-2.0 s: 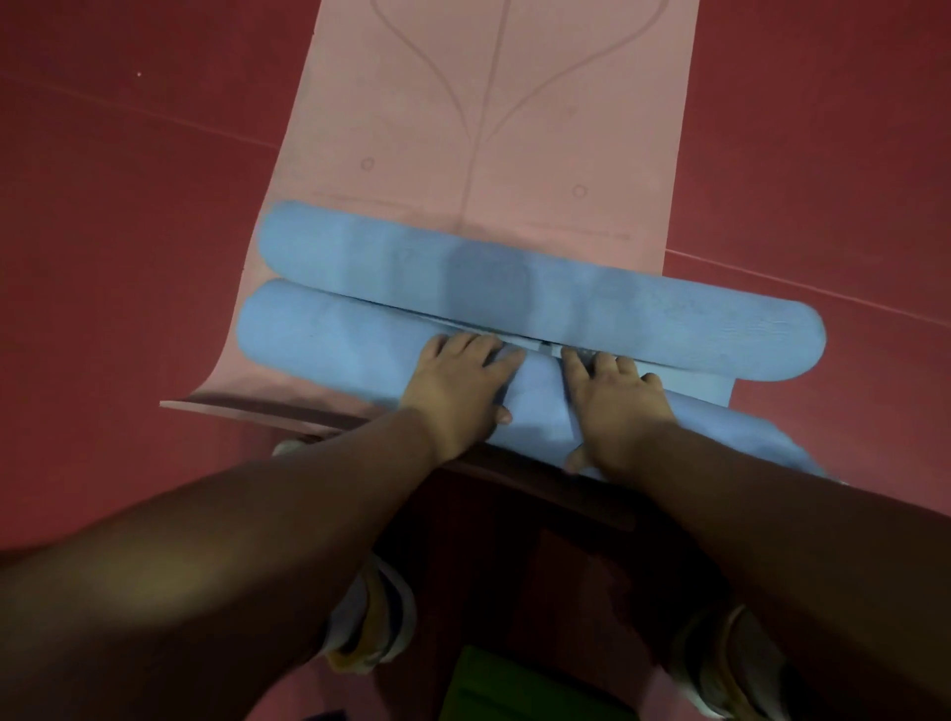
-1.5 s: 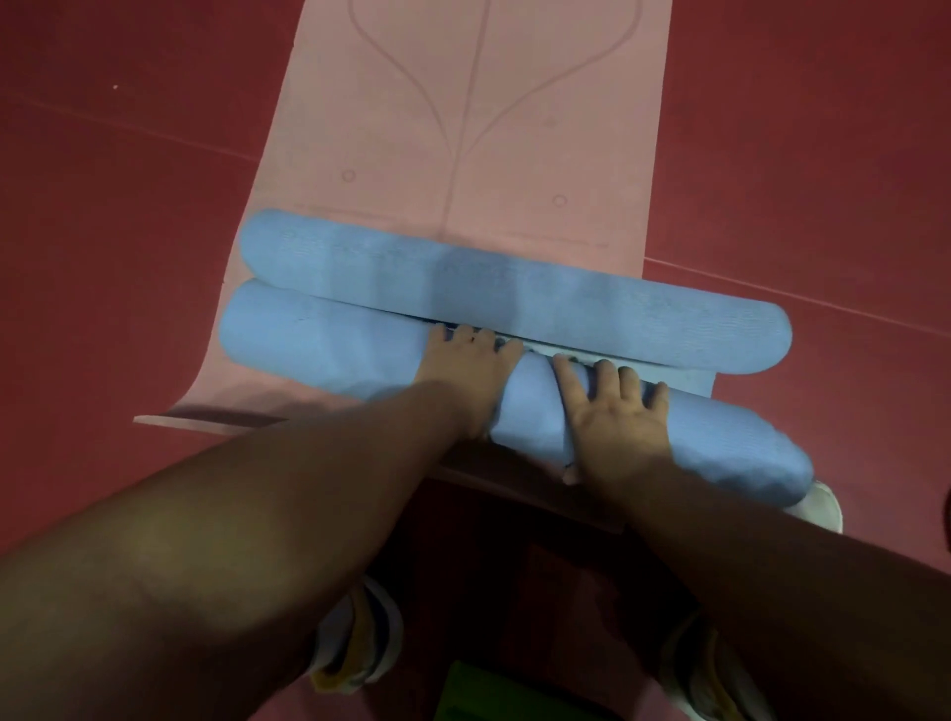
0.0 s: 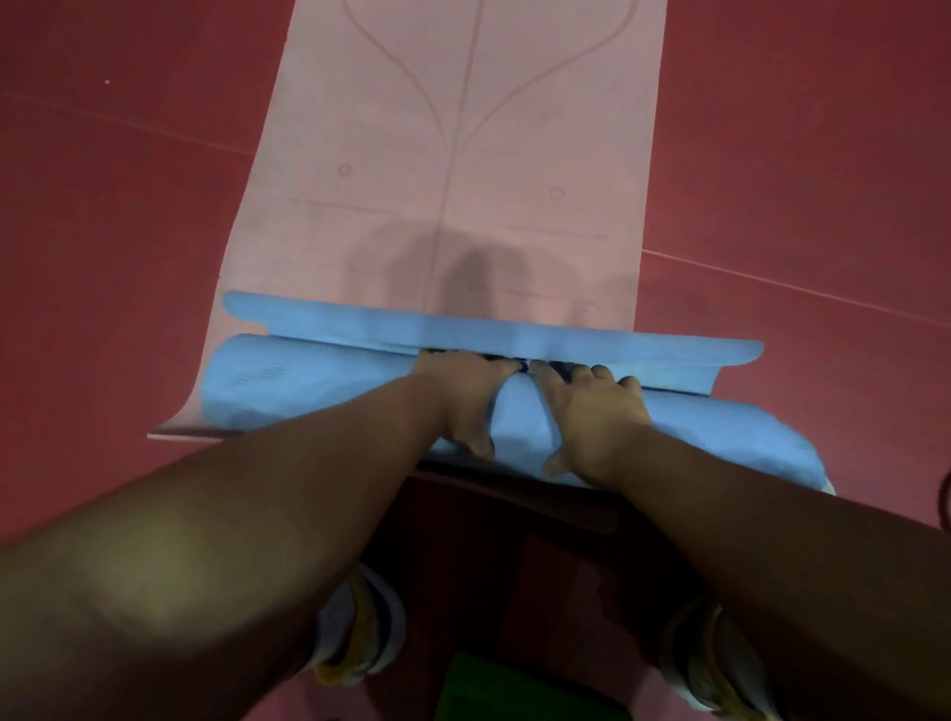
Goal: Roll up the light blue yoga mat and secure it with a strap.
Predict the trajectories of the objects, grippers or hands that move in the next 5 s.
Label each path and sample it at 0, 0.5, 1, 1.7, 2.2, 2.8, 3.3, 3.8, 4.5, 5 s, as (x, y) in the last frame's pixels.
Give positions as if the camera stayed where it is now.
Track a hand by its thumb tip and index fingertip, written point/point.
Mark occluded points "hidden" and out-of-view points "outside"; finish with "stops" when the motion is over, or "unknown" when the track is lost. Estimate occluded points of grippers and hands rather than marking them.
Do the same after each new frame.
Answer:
light blue yoga mat: (513, 404) (516, 399) (519, 408) (518, 397) (520, 399) (521, 407) (560, 336) (469, 148) outside outside
left hand: (490, 459)/(520, 367) (494, 455)/(520, 355) (487, 444)/(500, 367) (491, 450)/(507, 349) (485, 457)/(490, 344) (483, 453)/(499, 387) (488, 361)/(493, 415) (529, 154)/(465, 162) outside outside
right hand: (541, 468)/(537, 355) (542, 475)/(551, 352) (559, 453)/(536, 351) (556, 466)/(555, 331) (570, 448)/(543, 343) (559, 466)/(556, 348) (585, 397)/(598, 299) (565, 291)/(642, 254) outside outside

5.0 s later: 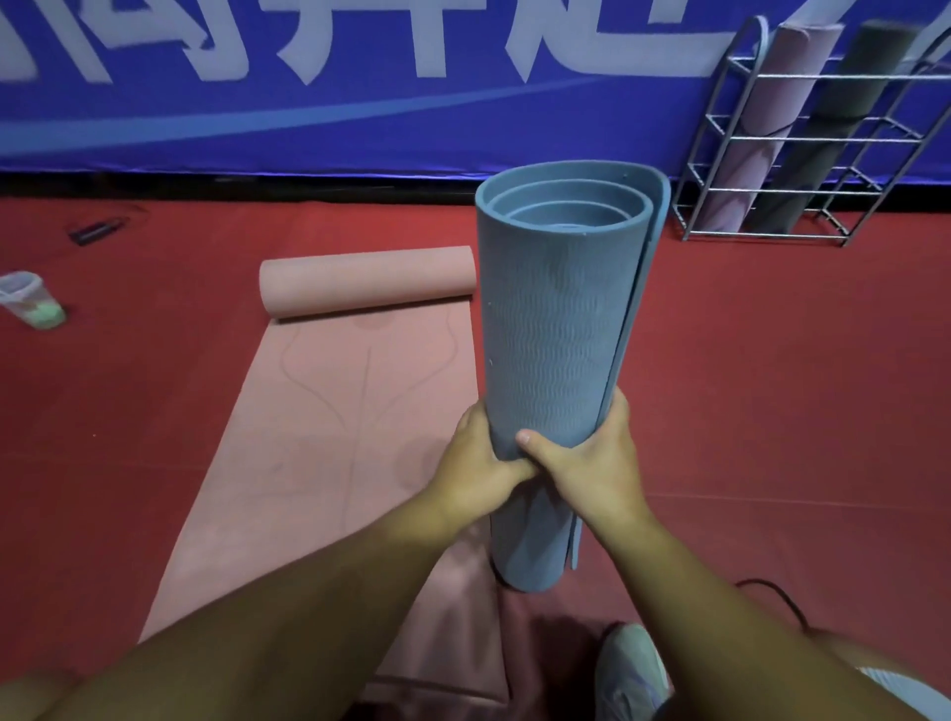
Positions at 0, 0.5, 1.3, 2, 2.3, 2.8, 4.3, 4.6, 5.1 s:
light blue yoga mat: (553, 372) (546, 364) (541, 384) (560, 403) (555, 404) (552, 400) (562, 398) (565, 404) (579, 407)
left hand: (541, 465)/(524, 406) (547, 372)/(491, 299) (553, 422)/(487, 323) (566, 450)/(512, 354) (562, 437)/(514, 348) (567, 359)/(506, 265) (583, 342)/(572, 284) (584, 348)/(569, 289) (582, 367)/(520, 264)
right hand: (516, 438)/(588, 383) (541, 418)/(579, 371) (599, 418)/(594, 389) (611, 446)/(607, 421) (527, 456)/(602, 396) (519, 445)/(597, 385) (534, 347)/(636, 251) (536, 357)/(622, 283) (537, 412)/(665, 343)

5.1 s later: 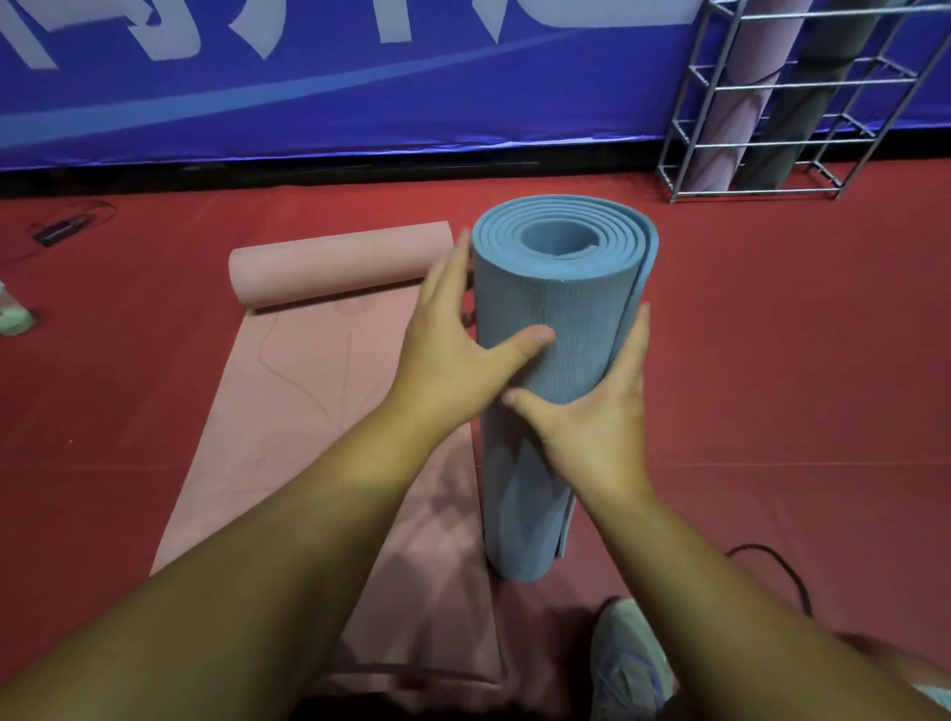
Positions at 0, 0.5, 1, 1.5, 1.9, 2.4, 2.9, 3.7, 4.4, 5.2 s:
light blue yoga mat: (547, 384) (565, 362) (587, 449) (604, 545) (615, 537) (615, 536) (618, 534) (623, 526) (616, 475) (599, 342)
black elastic loop strap: (773, 572) (773, 572) (773, 572) (773, 572) (762, 556) (711, 515) (682, 478) (682, 446) (680, 379) (698, 191)
left hand: (545, 339)/(474, 229) (556, 363)/(498, 270) (605, 457)/(564, 393) (629, 555)/(581, 491) (629, 557)/(588, 485) (630, 556)/(589, 482) (631, 554)/(590, 481) (637, 553)/(592, 483) (676, 395)/(616, 403) (617, 298)/(567, 225)
right hand: (503, 392)/(639, 308) (534, 366)/(619, 301) (614, 360)/(622, 379) (639, 506)/(636, 513) (721, 567)/(725, 563) (688, 533)/(685, 532) (679, 472)/(686, 481) (649, 437)/(689, 437) (635, 396)/(686, 377) (587, 309)/(681, 199)

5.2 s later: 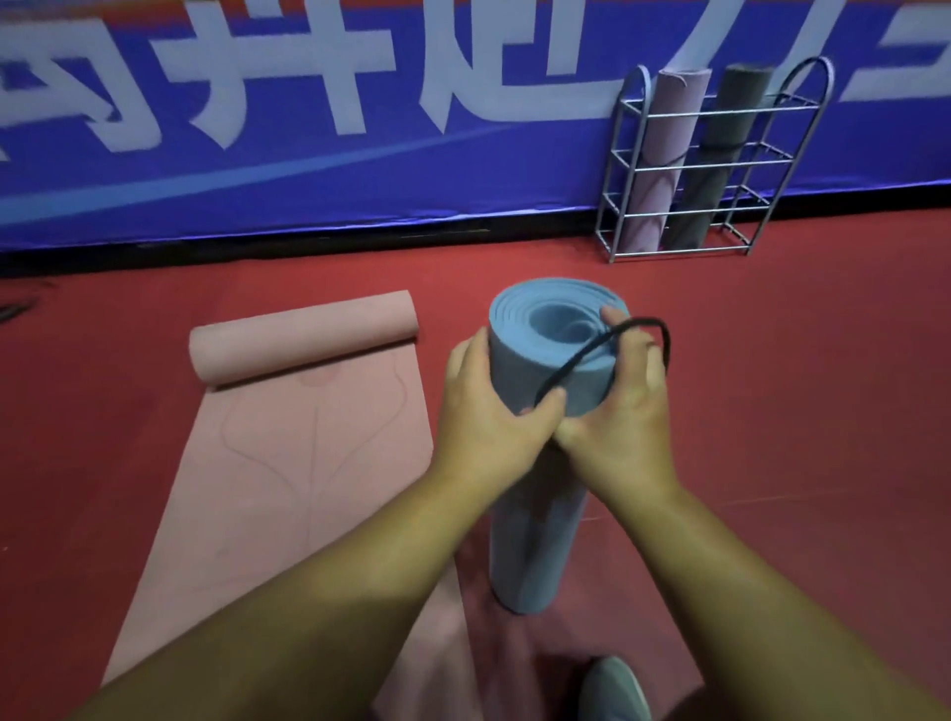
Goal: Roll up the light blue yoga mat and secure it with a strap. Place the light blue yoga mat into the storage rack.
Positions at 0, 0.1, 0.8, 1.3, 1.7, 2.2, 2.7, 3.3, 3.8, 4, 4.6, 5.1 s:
light blue yoga mat: (547, 439) (544, 443) (525, 441) (512, 431) (513, 422) (521, 427) (530, 450) (530, 450) (530, 450) (530, 450) (479, 393) (573, 118)
black elastic loop strap: (602, 342) (595, 361) (535, 356) (497, 342) (484, 347) (487, 407) (518, 442) (531, 486) (537, 536) (529, 550) (494, 481) (559, 189)
left hand: (560, 392)/(514, 328) (543, 407)/(501, 328) (427, 332)/(473, 290) (432, 329)/(502, 275) (446, 318)/(526, 275) (453, 386)/(486, 355) (451, 385)/(472, 379) (467, 470)/(492, 452) (472, 515)/(479, 504) (478, 520)/(486, 503) (483, 482)/(471, 419) (544, 283)/(509, 227)
right hand: (536, 399)/(603, 309) (530, 412)/(600, 328) (505, 421)/(564, 333) (493, 430)/(541, 361) (492, 429)/(542, 357) (506, 418)/(567, 314) (584, 393)/(578, 372) (588, 454)/(587, 447) (598, 512)/(597, 515) (582, 508)/(582, 509) (516, 455)/(509, 398) (579, 249)/(587, 226)

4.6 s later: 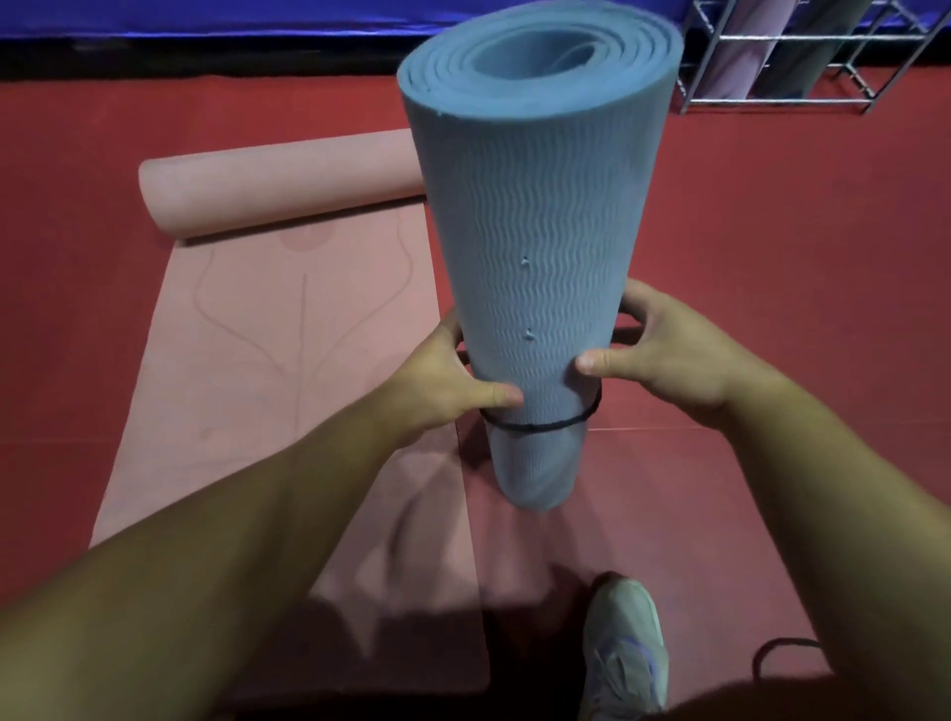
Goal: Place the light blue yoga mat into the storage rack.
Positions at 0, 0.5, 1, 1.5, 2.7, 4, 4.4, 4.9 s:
light blue yoga mat: (538, 282) outside hidden outside outside outside stops
black elastic loop strap: (541, 425) (716, 74) hidden outside outside hidden hidden hidden
left hand: (511, 403)/(500, 315) (699, 56)/outside unknown
right hand: (567, 376)/(562, 289) outside unknown

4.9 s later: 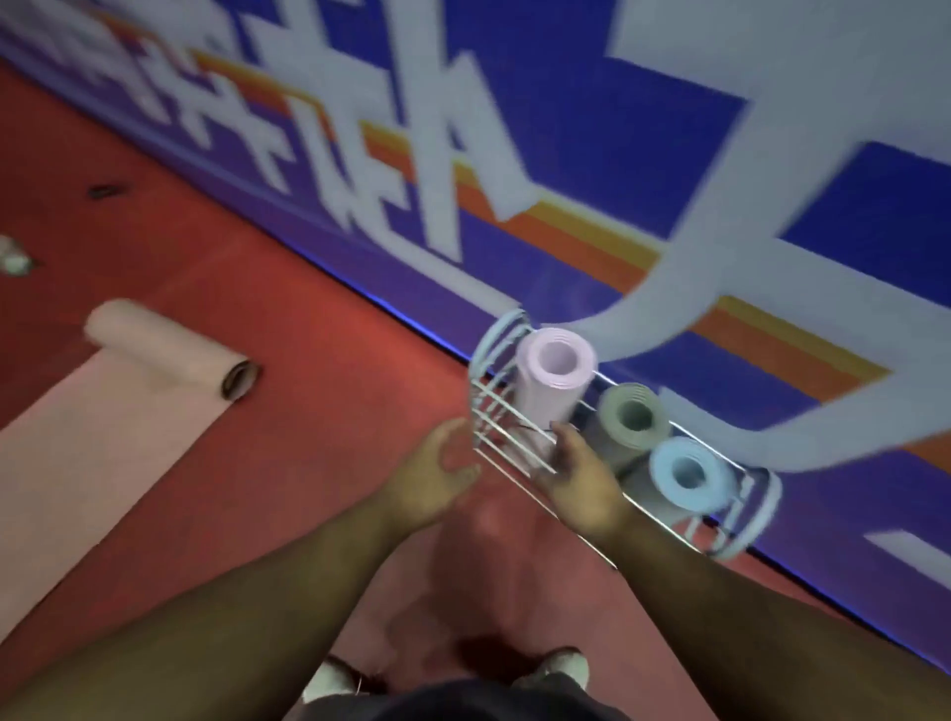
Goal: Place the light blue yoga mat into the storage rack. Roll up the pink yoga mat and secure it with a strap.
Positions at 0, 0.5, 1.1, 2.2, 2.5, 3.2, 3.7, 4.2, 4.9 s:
pink yoga mat with line markings: (104, 439) (104, 439) (104, 439) (104, 439) (104, 439) (104, 439) (92, 495) (106, 475) (90, 471)
left hand: (473, 476)/(459, 428) outside outside outside outside outside outside outside outside
right hand: (535, 477)/(544, 430) outside outside outside outside outside outside outside outside

